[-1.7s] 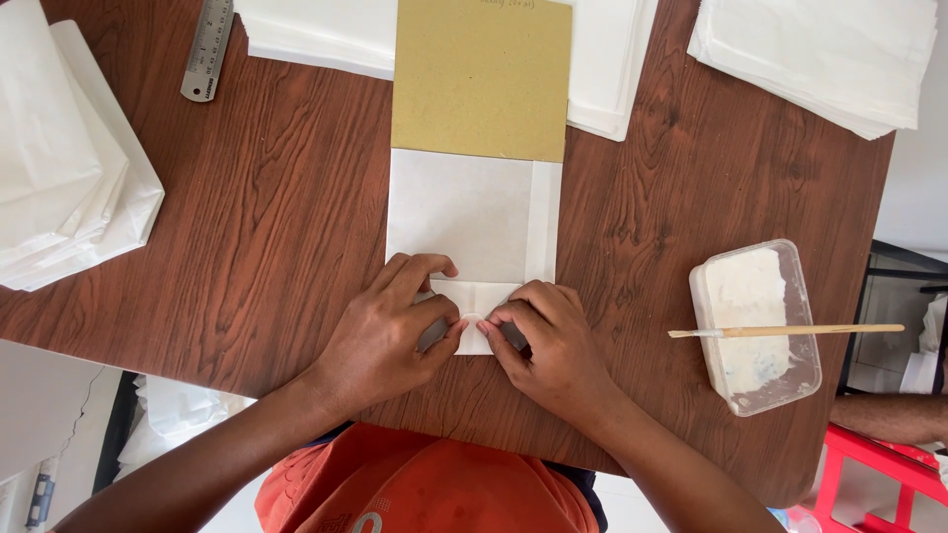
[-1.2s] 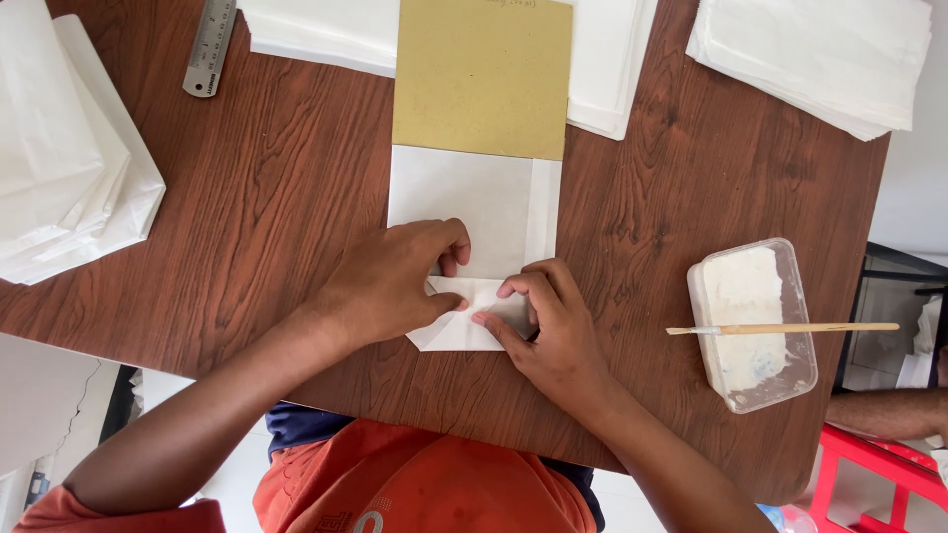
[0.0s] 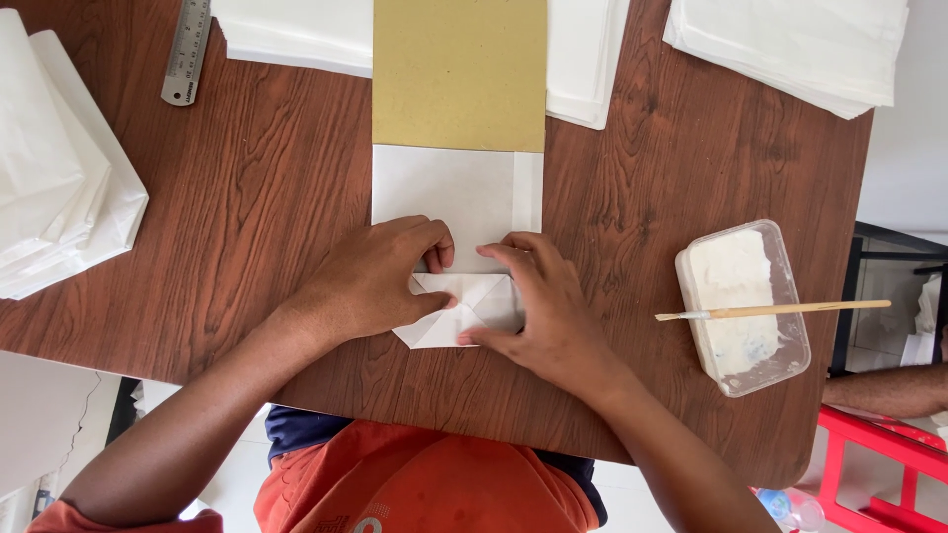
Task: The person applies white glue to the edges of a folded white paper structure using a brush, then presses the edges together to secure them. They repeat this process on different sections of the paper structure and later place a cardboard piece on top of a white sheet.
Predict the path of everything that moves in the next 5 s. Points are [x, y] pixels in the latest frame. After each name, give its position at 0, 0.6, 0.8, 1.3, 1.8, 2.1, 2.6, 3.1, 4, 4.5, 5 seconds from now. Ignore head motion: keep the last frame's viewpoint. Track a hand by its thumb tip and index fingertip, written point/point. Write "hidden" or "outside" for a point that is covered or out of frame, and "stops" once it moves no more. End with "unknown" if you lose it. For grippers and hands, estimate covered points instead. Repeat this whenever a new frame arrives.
folded white paper bag: [458, 240] [455, 239] [456, 238] [454, 235] [457, 251] [456, 252] [456, 255] [499, 258] [411, 366] [822, 175] [577, 231]
tan cardboard template: [459, 76] [459, 76] [459, 76] [459, 76] [459, 76] [459, 76] [459, 76] [460, 89] [313, 174] [237, 218] [544, 225]
left hand: [444, 299]/[443, 269] [438, 304]/[443, 267] [425, 326]/[443, 268] [423, 334]/[443, 265] [437, 365]/[430, 344] [424, 341]/[426, 344] [425, 360]/[428, 356] [509, 394]/[479, 372] unknown
right hand: [465, 336]/[480, 248] [461, 338]/[475, 241] [451, 337]/[475, 238] [461, 299]/[474, 254] [453, 361]/[474, 346] [465, 379]/[474, 347] [496, 449]/[559, 438] [516, 347]/[510, 388] [573, 448]/[545, 427] [687, 378]/[649, 376] [555, 391]/[531, 390]

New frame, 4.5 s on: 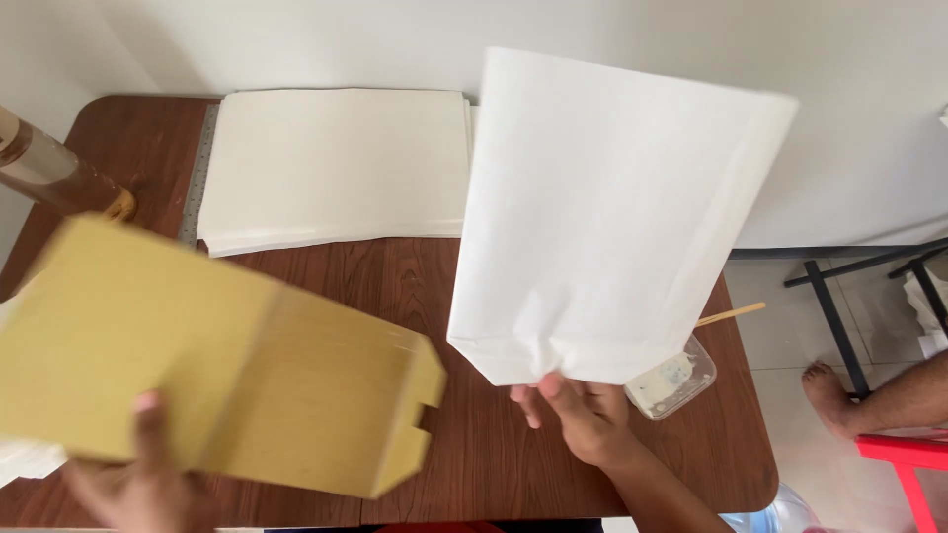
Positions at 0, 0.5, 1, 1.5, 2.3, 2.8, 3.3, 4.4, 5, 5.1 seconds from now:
folded white paper bag: [607, 225] [467, 307] [4, 344] [35, 361] stops
tan cardboard template: [222, 370] [464, 314] [464, 314] [464, 314] [455, 331] [443, 337] [463, 327] [530, 287] [478, 322] [460, 328]
flat white paper sheet: [338, 163] [338, 163] [338, 163] [338, 163] [338, 163] [329, 160] [313, 154] [204, 420] [324, 403] [327, 403]
left hand: [149, 396]/[94, 397] [411, 462]/[418, 445] outside/[48, 496] outside [244, 208]/[192, 211] [206, 204]/[196, 209] [170, 184]/[165, 185] [239, 447]/[233, 428] [352, 422]/[335, 383] [349, 430]/[337, 381]
right hand: [549, 389]/[532, 399] [471, 435]/[461, 445] [487, 387]/[471, 380] [541, 329]/[531, 313] [444, 362]/[487, 290] [439, 366]/[501, 283] [478, 338]/[525, 267] [596, 287]/[620, 260] [539, 305]/[552, 270] [518, 309]/[532, 274]

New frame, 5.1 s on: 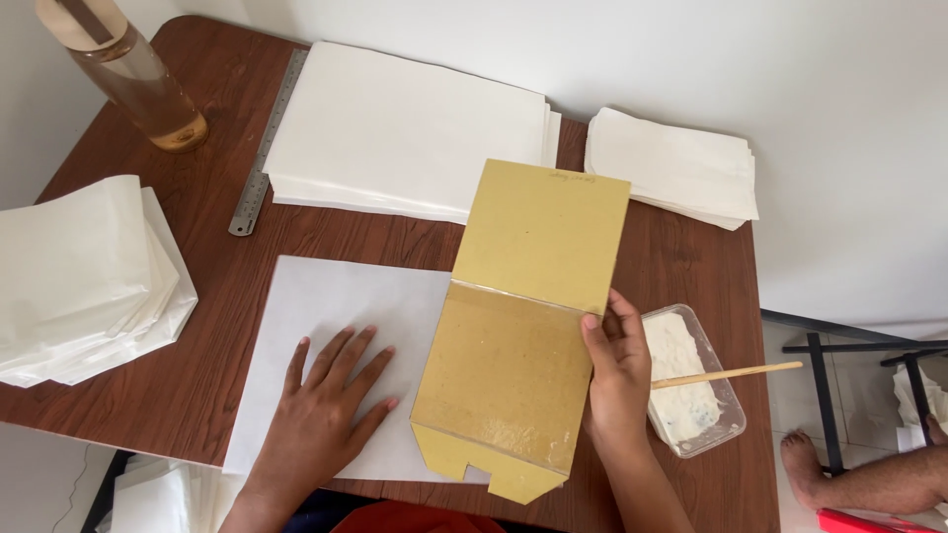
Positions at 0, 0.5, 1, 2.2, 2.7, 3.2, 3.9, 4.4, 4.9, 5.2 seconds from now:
tan cardboard template: [520, 326] [471, 322] [473, 319] [477, 300] [492, 300] [490, 299] [482, 304] stops
left hand: [392, 400]/[390, 351] [380, 385]/[383, 341] [378, 388]/[383, 338] [427, 429]/[409, 343] [423, 433]/[402, 346] [421, 432]/[400, 347] [425, 439]/[400, 345] stops
right hand: [589, 320]/[600, 289] [485, 397]/[498, 355] [469, 468]/[480, 404] [496, 442]/[498, 408] [503, 442]/[494, 400] [511, 443]/[490, 405] stops

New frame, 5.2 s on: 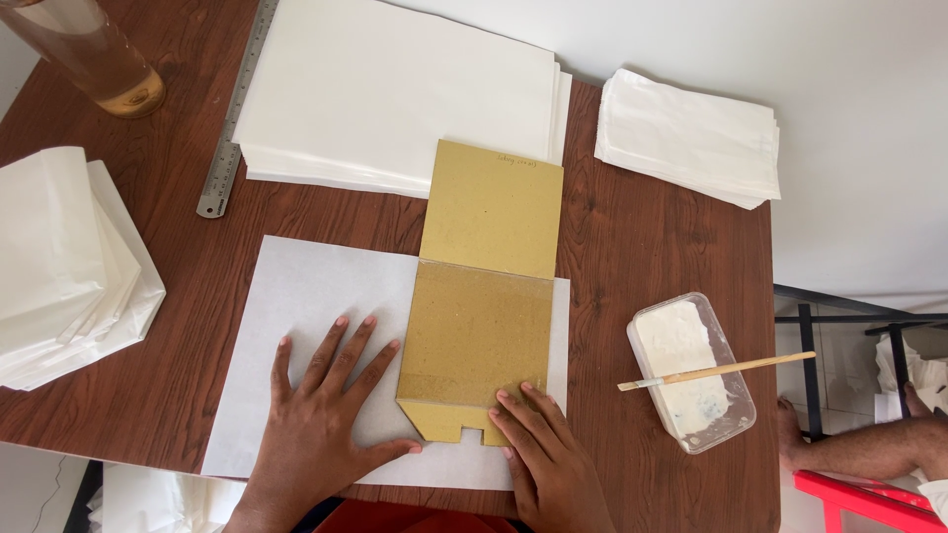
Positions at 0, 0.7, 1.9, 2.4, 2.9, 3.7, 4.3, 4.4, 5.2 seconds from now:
flat white paper sheet: [381, 363] [381, 363] [381, 363] [381, 363] [372, 355] [476, 372] stops
left hand: [424, 447]/[396, 343] [423, 446]/[397, 344] [408, 415]/[378, 347] [332, 389]/[330, 369] [277, 444]/[244, 423] [502, 503]/[493, 476] [466, 431]/[470, 369] [470, 445]/[471, 358] [473, 458]/[471, 363]
right hand: [511, 447]/[493, 409] [529, 440]/[496, 410] [504, 446]/[499, 405] [504, 449]/[500, 405] [493, 454]/[495, 409] [553, 441]/[550, 390] [563, 440]/[547, 396] [569, 458]/[545, 397] [523, 451]/[546, 394]

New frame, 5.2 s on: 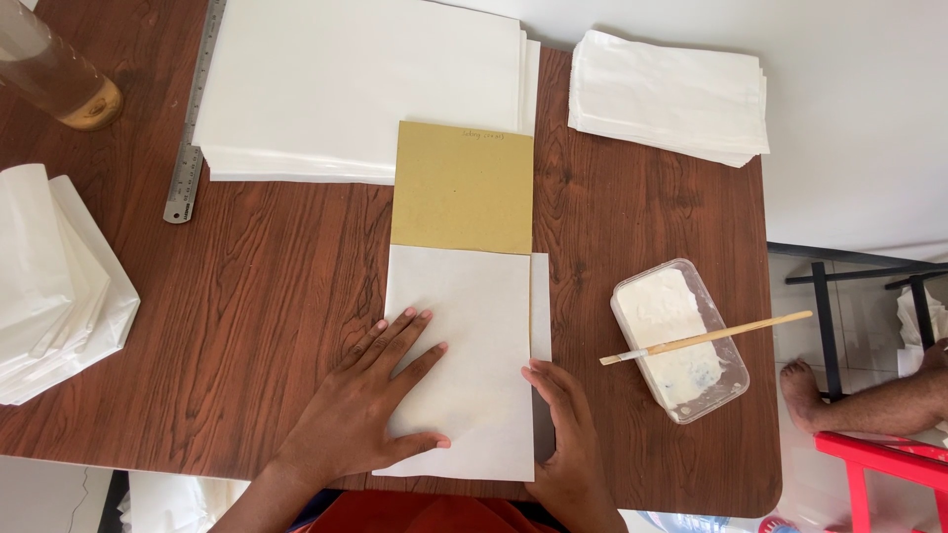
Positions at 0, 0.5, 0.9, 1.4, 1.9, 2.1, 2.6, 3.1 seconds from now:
tan cardboard template: [464, 190] [464, 190] [464, 190] [464, 190] [464, 190] [464, 190] [447, 271] [448, 269]
flat white paper sheet: [459, 360] [455, 362] [458, 362] [458, 361] [431, 327] [338, 363] [356, 353] [357, 351]
left hand: [454, 441]/[446, 346] [450, 404]/[450, 337] [459, 404]/[471, 322] [456, 434]/[474, 329] [341, 456]/[332, 435] [283, 438]/[221, 441] [400, 433]/[388, 384] [399, 429]/[389, 381]
right hand: [507, 430]/[526, 372] [549, 416]/[547, 366] [555, 406]/[554, 366] [554, 406]/[551, 369] [520, 417]/[524, 378] [491, 422]/[493, 387] [477, 426]/[481, 376] [485, 425]/[482, 386]

